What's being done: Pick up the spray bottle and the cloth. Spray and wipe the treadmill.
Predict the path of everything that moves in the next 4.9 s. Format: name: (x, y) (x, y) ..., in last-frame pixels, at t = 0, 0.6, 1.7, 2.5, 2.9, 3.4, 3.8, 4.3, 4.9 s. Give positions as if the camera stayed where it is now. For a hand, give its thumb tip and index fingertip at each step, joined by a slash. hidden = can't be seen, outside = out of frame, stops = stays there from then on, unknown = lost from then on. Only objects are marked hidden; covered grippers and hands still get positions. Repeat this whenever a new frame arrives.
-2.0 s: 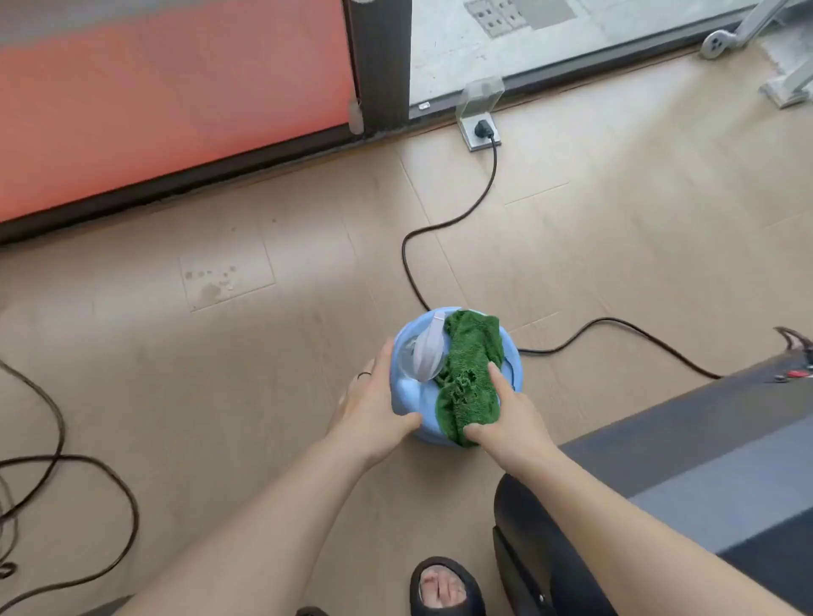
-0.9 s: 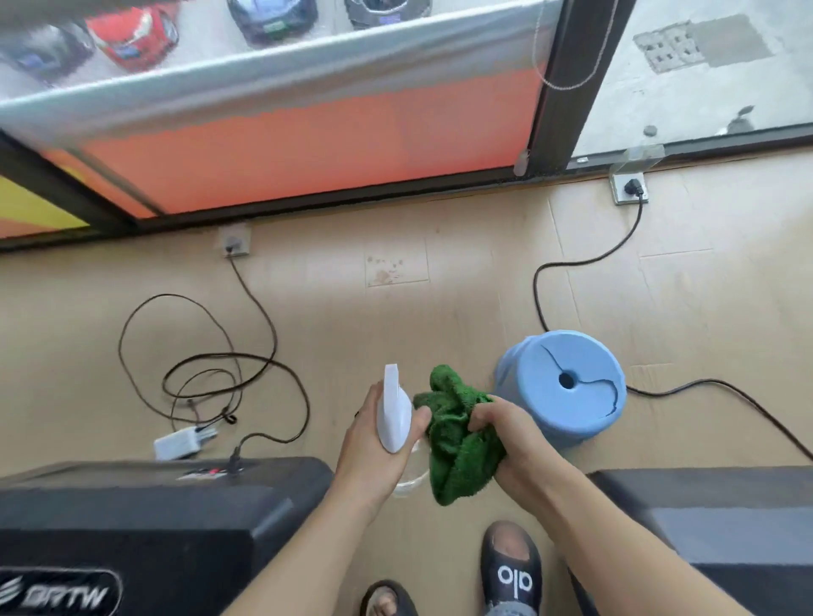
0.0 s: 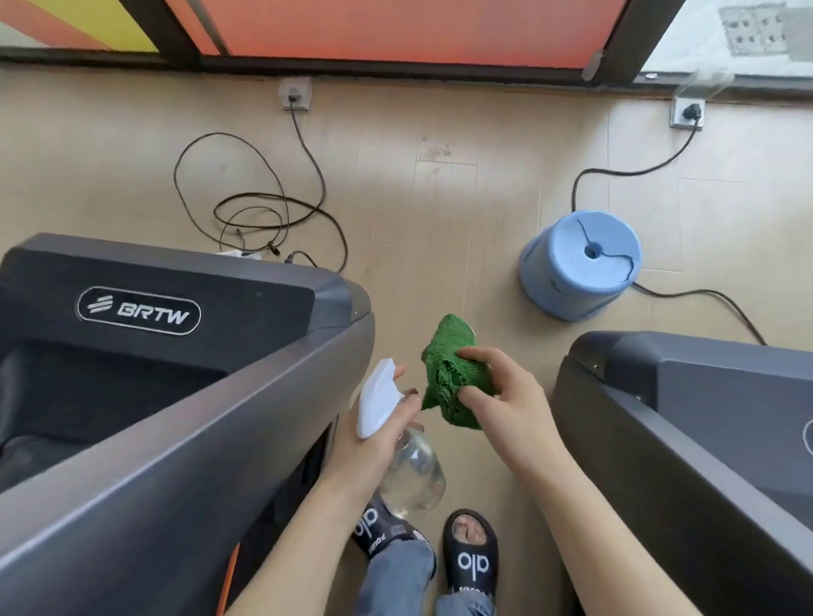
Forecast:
clear spray bottle with white nozzle: (399, 441) (335, 595) outside outside outside outside outside outside outside
green cloth: (453, 372) (400, 548) outside (253, 543) (252, 541) (249, 538) (249, 545) (244, 559) (246, 560)
left hand: (422, 395)/(411, 361) (364, 569)/(358, 541) outside outside outside outside outside outside outside
right hand: (464, 395)/(451, 355) (419, 518)/(399, 499) (218, 591)/(233, 579) (231, 559)/(243, 518) (229, 552)/(243, 514) (230, 549)/(241, 514) (230, 556)/(244, 524) (217, 562)/(230, 533) (219, 561)/(235, 535)

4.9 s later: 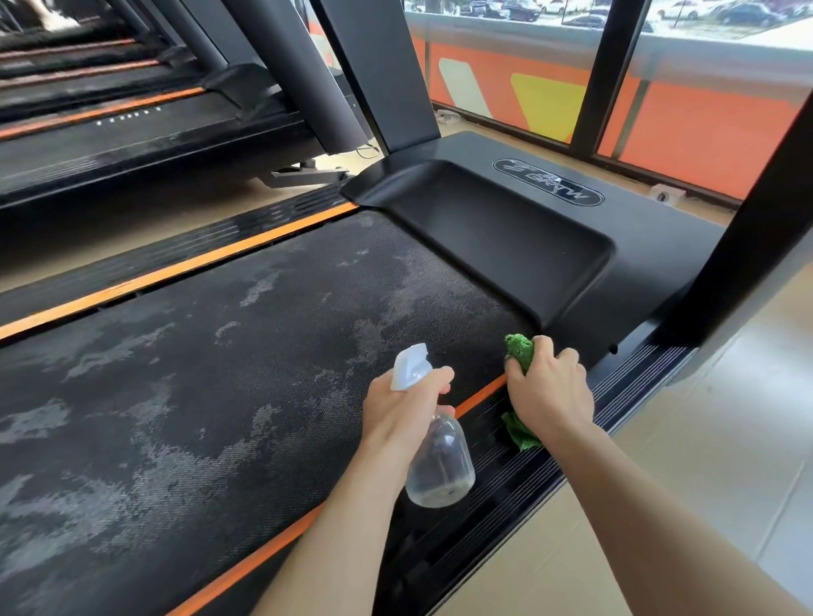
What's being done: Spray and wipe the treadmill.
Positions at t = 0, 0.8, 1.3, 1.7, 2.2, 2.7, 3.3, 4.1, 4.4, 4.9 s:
clear spray bottle with white nozzle: (432, 432) (393, 420) (399, 411) (340, 385) (343, 386) (345, 384) (345, 385) (352, 376) (352, 370) (361, 381)
green cloth: (522, 387) (516, 389) (511, 382) (483, 337) (430, 378) (470, 333) (457, 351) (453, 362) (463, 344) (466, 343)
left hand: (449, 374)/(448, 382) (400, 366)/(403, 383) (408, 356)/(413, 377) (351, 337)/(349, 342) (350, 357)/(351, 344) (356, 359)/(356, 345) (358, 362)/(356, 346) (364, 353)/(356, 344) (364, 345)/(354, 345) (371, 357)/(356, 352)
right hand: (512, 353)/(533, 352) (507, 354)/(528, 352) (506, 330)/(521, 315) (470, 305)/(481, 282) (391, 374)/(400, 359) (439, 319)/(452, 315) (423, 338)/(435, 332) (426, 354)/(442, 347) (457, 334)/(475, 336) (459, 337)/(478, 337)

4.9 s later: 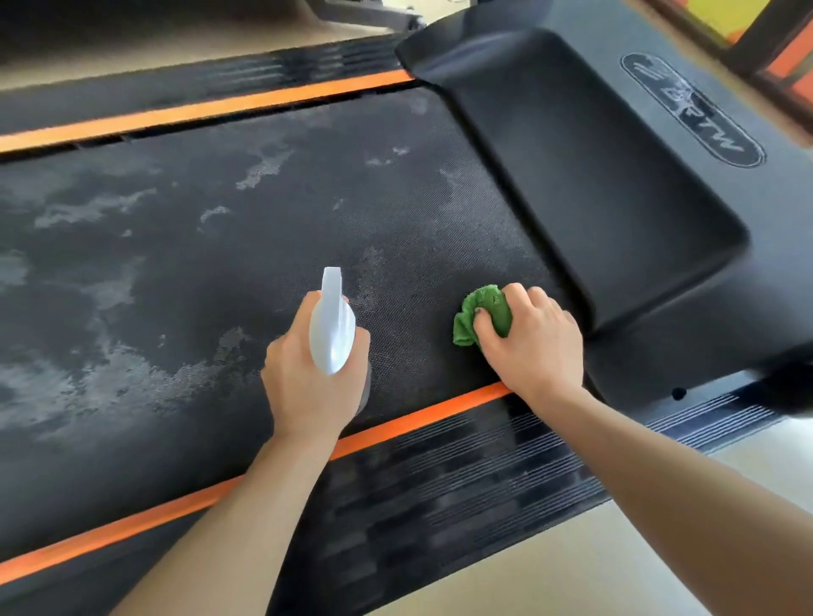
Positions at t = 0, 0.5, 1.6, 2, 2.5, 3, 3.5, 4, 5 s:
clear spray bottle with white nozzle: (339, 347) (350, 343) (324, 358) (322, 354) (321, 350) (329, 344) (342, 330) (417, 329) (469, 294)
green cloth: (489, 319) (486, 316) (418, 341) (424, 290) (466, 257) (492, 235) (521, 317) (472, 374) (472, 376)
left hand: (358, 322)/(344, 305) (368, 318)/(351, 305) (345, 333)/(332, 317) (342, 329)/(334, 314) (341, 325)/(336, 309) (350, 327)/(340, 308) (358, 310)/(342, 311) (477, 296)/(456, 300) (539, 274)/(517, 284)
right hand: (482, 310)/(506, 315) (484, 305)/(503, 302) (384, 334)/(401, 326) (403, 278)/(419, 275) (451, 244)/(467, 244) (477, 229)/(491, 222) (520, 295)/(537, 303) (448, 361)/(473, 375) (450, 357)/(470, 364)

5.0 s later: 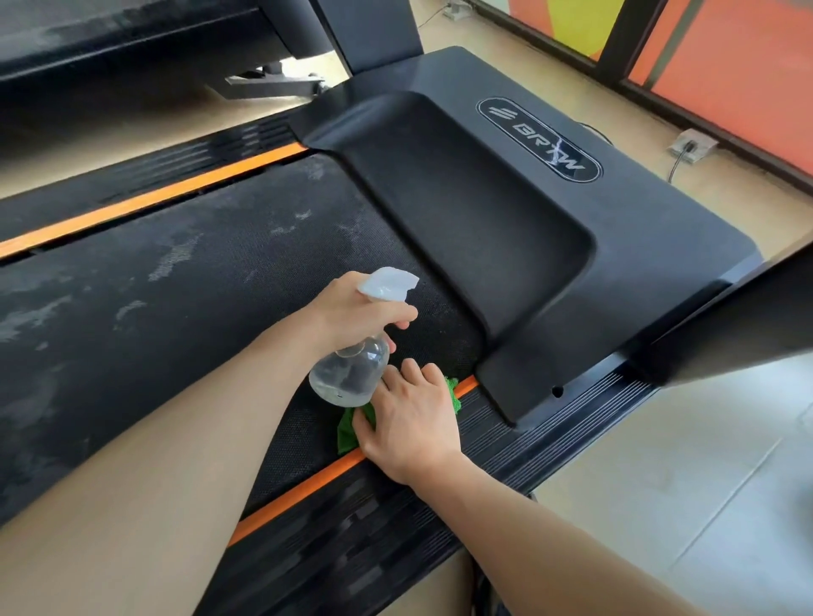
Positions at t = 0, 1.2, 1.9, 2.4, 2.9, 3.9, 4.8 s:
clear spray bottle with white nozzle: (361, 345) (271, 366) stops
green cloth: (387, 414) (434, 306) (394, 352) (422, 283) (422, 316) (355, 387) (417, 320)
left hand: (416, 316)/(402, 328) (287, 348)/(280, 330) (285, 355)/(277, 334) (285, 353)/(277, 334) (284, 355)/(280, 339) stops
right hand: (364, 402)/(385, 404) (439, 294)/(448, 291) (370, 319)/(387, 303) (405, 273)/(418, 257) (444, 304)/(448, 298) (364, 375)/(381, 381) (436, 310)/(445, 303)

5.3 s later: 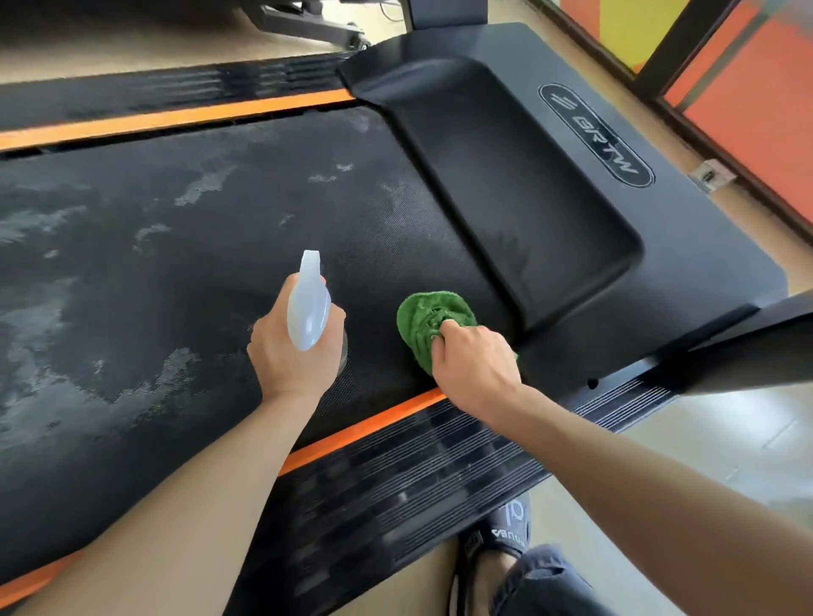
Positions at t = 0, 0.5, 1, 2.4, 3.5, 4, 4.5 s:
clear spray bottle with white nozzle: (315, 318) (316, 315) (194, 382) stops
green cloth: (434, 325) (440, 288) (309, 376) (254, 352) (291, 387) (275, 327) (279, 307)
left hand: (336, 303)/(323, 292) (338, 299)/(325, 288) (208, 360)/(206, 332) (216, 362)/(211, 341) (221, 364)/(214, 344) (217, 362)/(211, 341) (213, 362)/(210, 345)
right hand: (443, 339)/(452, 353) (443, 294)/(455, 290) (302, 367)/(317, 376) (244, 355)/(267, 344) (269, 354)/(296, 352) (274, 298)/(295, 302) (274, 280)/(294, 286)

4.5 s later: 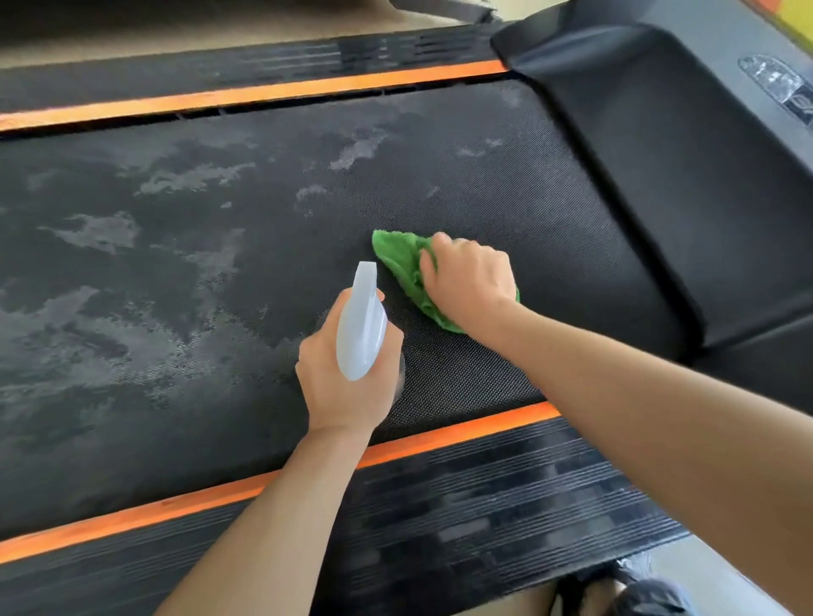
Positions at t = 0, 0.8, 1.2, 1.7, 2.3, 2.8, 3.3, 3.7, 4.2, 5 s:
clear spray bottle with white nozzle: (368, 338) (368, 337) (367, 334) (368, 334) (362, 330) (250, 461) (226, 449) (281, 448) (346, 441) (331, 470)
green cloth: (424, 278) (509, 371) (473, 382) (453, 397) (454, 396) (460, 391) (453, 388) (574, 328) (566, 318) (592, 316)
left hand: (386, 321)/(380, 304) (384, 322)/(379, 308) (385, 321)/(378, 300) (388, 317)/(382, 298) (386, 319)/(380, 297) (296, 412)/(286, 407) (236, 386)/(233, 395) (301, 385)/(290, 387) (366, 377)/(361, 389) (385, 420)/(366, 425)
right hand: (426, 249)/(440, 259) (488, 354)/(508, 365) (498, 370)/(520, 373) (429, 391)/(454, 403) (434, 378)/(460, 399) (464, 362)/(485, 387) (460, 361)/(483, 383) (609, 300)/(631, 321) (576, 311)/(587, 313) (636, 307)/(642, 306)

